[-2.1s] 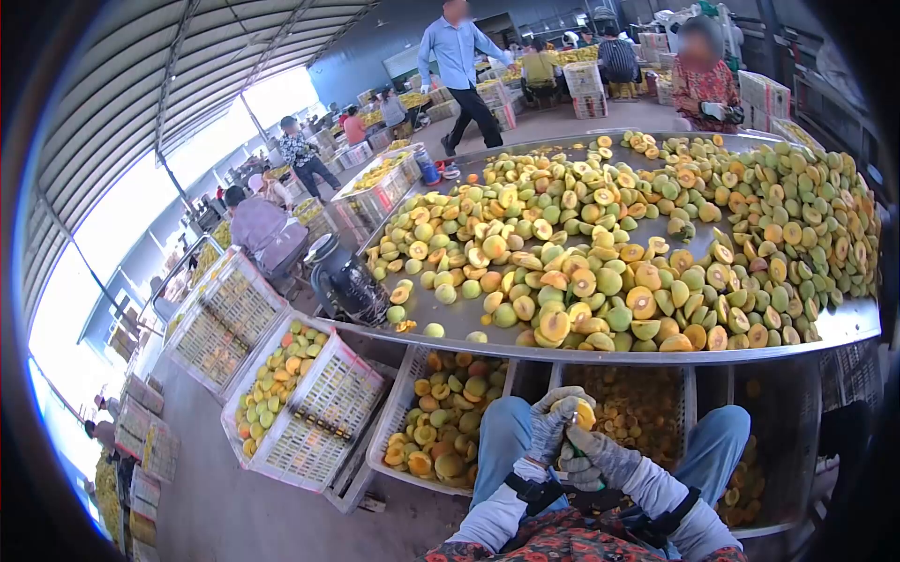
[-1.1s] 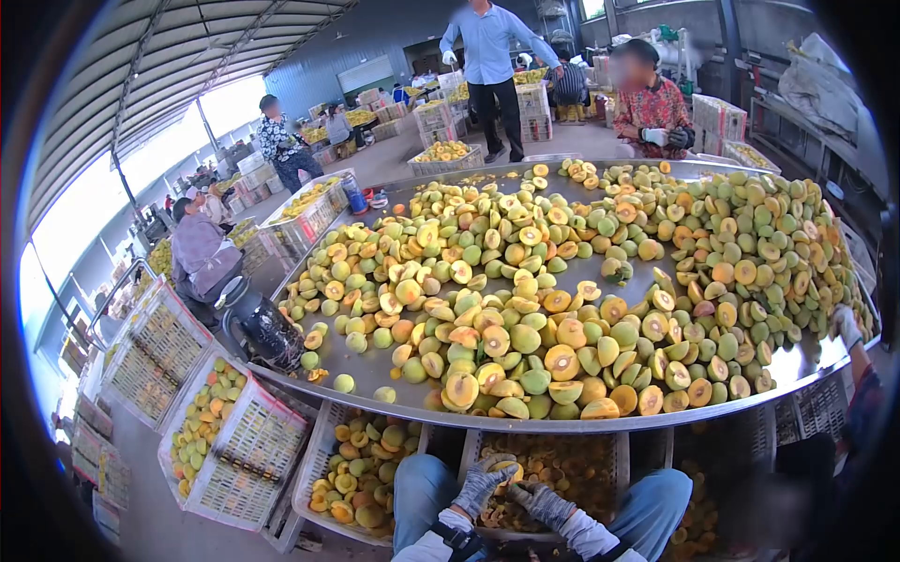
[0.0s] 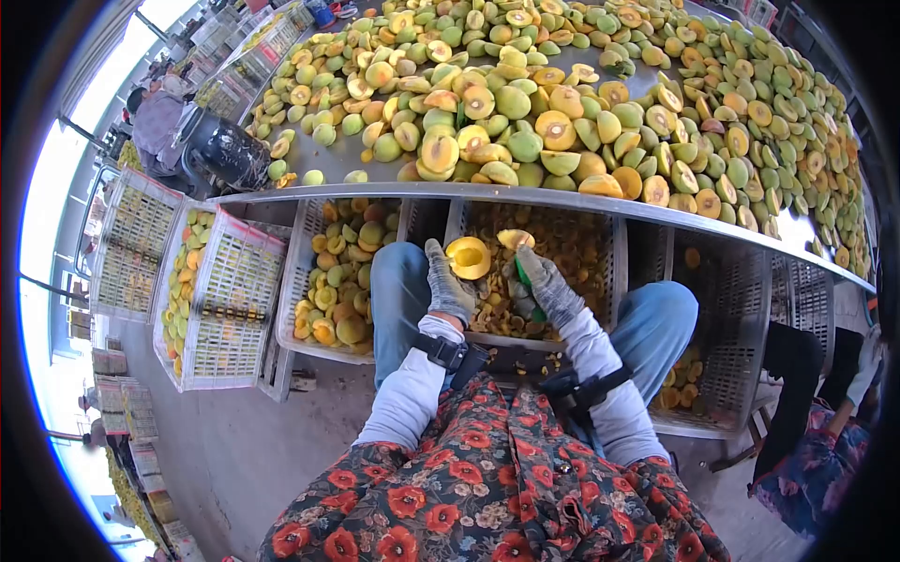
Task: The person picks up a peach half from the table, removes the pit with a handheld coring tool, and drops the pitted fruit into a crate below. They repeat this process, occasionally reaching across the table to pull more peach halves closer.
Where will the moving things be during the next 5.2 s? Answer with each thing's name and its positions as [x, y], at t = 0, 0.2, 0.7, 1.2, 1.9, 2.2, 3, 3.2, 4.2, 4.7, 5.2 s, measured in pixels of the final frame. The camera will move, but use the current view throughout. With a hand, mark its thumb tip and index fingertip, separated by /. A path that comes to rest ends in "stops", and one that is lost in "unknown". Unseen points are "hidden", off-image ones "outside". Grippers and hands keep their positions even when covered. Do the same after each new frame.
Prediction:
green-handled coring tool: [522, 267] [525, 278] [501, 287] [532, 283] [553, 299] [551, 277] [484, 276] [481, 286] [488, 284] [490, 270] [498, 301]
peach half: [468, 257] [467, 262] [469, 288] [403, 273] hidden hidden hidden hidden hidden hidden hidden
peach half: [439, 155] [439, 155] [439, 155] [439, 155] [439, 155] [440, 150] [462, 260] [460, 274] [481, 266] [475, 253] [468, 274]
left hand: [430, 240]/[459, 238] [428, 251]/[453, 245] [434, 268]/[471, 264] [371, 272]/[383, 261] [296, 207]/[293, 206] [443, 157]/[423, 133] [421, 239]/[447, 224] [423, 247]/[452, 238] [465, 239]/[478, 236] [451, 233]/[462, 229] [425, 247]/[461, 248]
right hand: [500, 272]/[505, 274] [513, 277]/[526, 272] [496, 289]/[500, 271] [516, 280]/[528, 279] [541, 290]/[541, 292] [548, 276]/[538, 288] [470, 279]/[490, 274] [465, 289]/[484, 282] [468, 280]/[484, 267] [469, 268]/[481, 261] [488, 306]/[493, 296]

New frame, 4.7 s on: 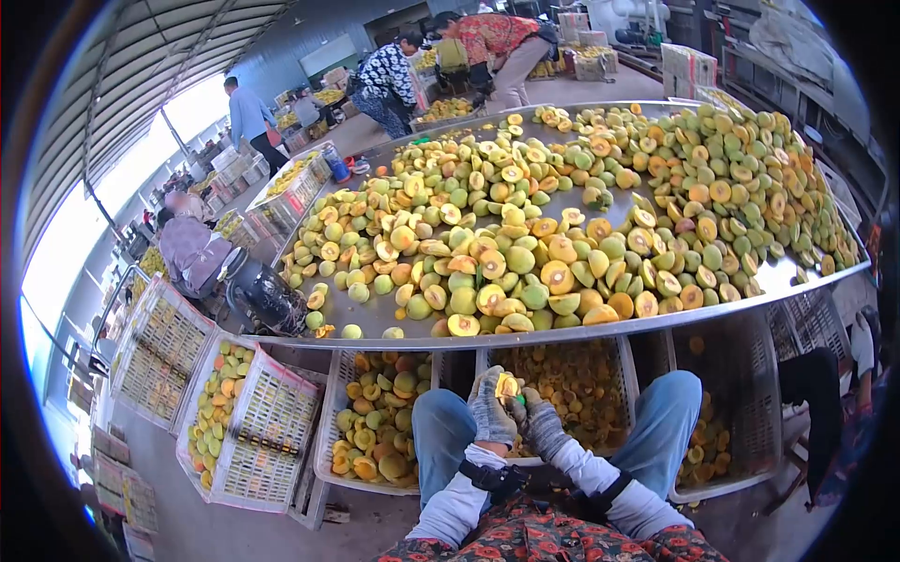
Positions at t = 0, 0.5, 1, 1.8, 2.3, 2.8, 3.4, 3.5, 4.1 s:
green-handled coring tool: [519, 399] [529, 423] [506, 408] [505, 410] [500, 423] [525, 431] [560, 403] [558, 401] [557, 423]
peach half: [506, 386] [502, 404] [494, 398] [487, 391] [487, 390] [514, 397] [505, 410] [508, 413] [523, 436]
left hand: [485, 373]/[493, 370] [465, 387]/[493, 384] [466, 385]/[479, 378] [481, 383]/[483, 371] [473, 380]/[486, 377] [505, 381]/[509, 381] [472, 396]/[498, 398] [477, 396]/[505, 402] [512, 413]/[516, 416]
right hand: [501, 400]/[510, 393] [521, 428]/[524, 420] [495, 413]/[508, 402] [497, 406]/[499, 425] [486, 417]/[488, 434] [511, 415]/[512, 437] [545, 392]/[543, 403] [543, 394]/[542, 403] [544, 422]/[543, 429]

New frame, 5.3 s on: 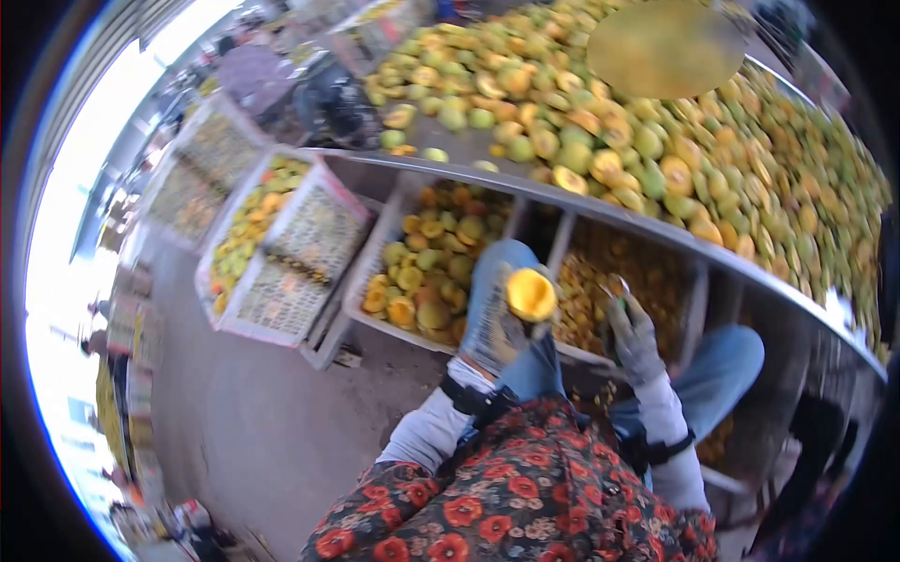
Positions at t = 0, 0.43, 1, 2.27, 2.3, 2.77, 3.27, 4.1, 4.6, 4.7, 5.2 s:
green-handled coring tool: [622, 299] [590, 295] [635, 282] [628, 325] [629, 327] [632, 328] [602, 285] [581, 306] [603, 310] [606, 311] [619, 313]
peach half: [530, 294] [559, 304] [559, 292] hidden hidden hidden hidden hidden hidden hidden hidden
peach half: [570, 180] [570, 180] [570, 180] [570, 180] [570, 180] [530, 149] [579, 251] [596, 279] [606, 286] [602, 294] [585, 272]
left hand: [490, 268]/[535, 272] [522, 294]/[543, 283] [528, 273]/[546, 276] [541, 171]/[518, 161] [555, 179]/[530, 162] [520, 143]/[518, 136] [534, 213]/[575, 217] [580, 249]/[594, 254] [603, 260]/[605, 265] [597, 268]/[599, 274] [562, 246]/[577, 253]
right hand: [603, 303]/[599, 308] [576, 302]/[569, 289] [619, 286]/[612, 282] [613, 315]/[610, 324] [611, 317]/[609, 327] [617, 322]/[620, 318] [596, 289]/[604, 290] [576, 301]/[562, 311] [584, 301]/[579, 329] [586, 308]/[579, 337] [607, 304]/[620, 307]

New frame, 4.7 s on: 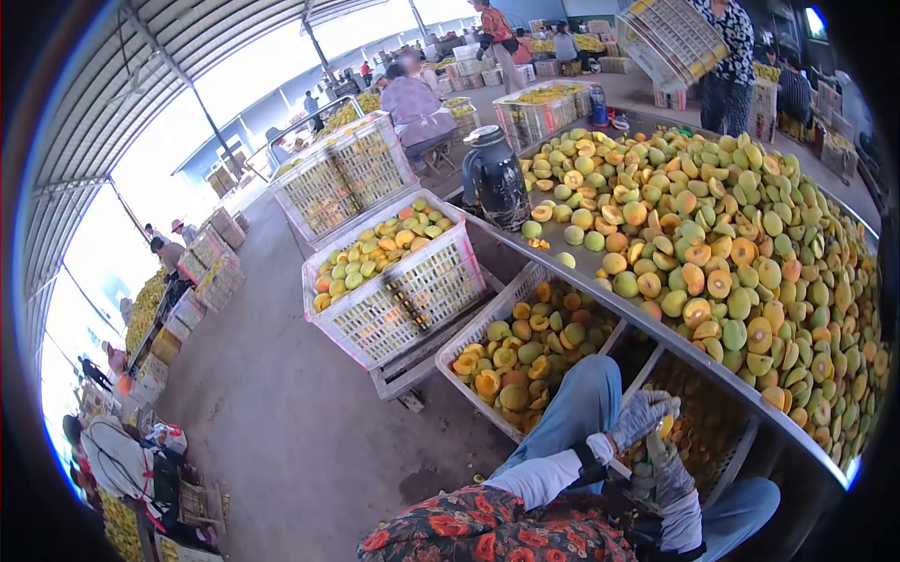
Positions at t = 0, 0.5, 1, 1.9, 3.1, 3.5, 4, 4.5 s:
green-handled coring tool: [660, 440] [669, 447] [679, 431] [679, 456] [694, 441] [681, 443] [684, 474] [692, 442]
peach half: [665, 423] [658, 402] [673, 422] hidden hidden hidden hidden hidden
peach half: hidden hidden hidden hidden [702, 419] [694, 424] [692, 434] [667, 410]
left hand: [669, 401]/[668, 407] [646, 375]/[656, 384] [668, 390]/[677, 407] [557, 339]/[542, 319] [699, 377]/[714, 402] [699, 388]/[703, 407] [701, 408]/[701, 413] [660, 382]/[670, 393]
right hand: [649, 431]/[634, 453] [662, 436]/[671, 441] [668, 435]/[680, 430] [667, 447]/[670, 446] [688, 437]/[700, 436] [675, 436]/[683, 431] [686, 439]/[669, 463] [680, 431]/[685, 431]

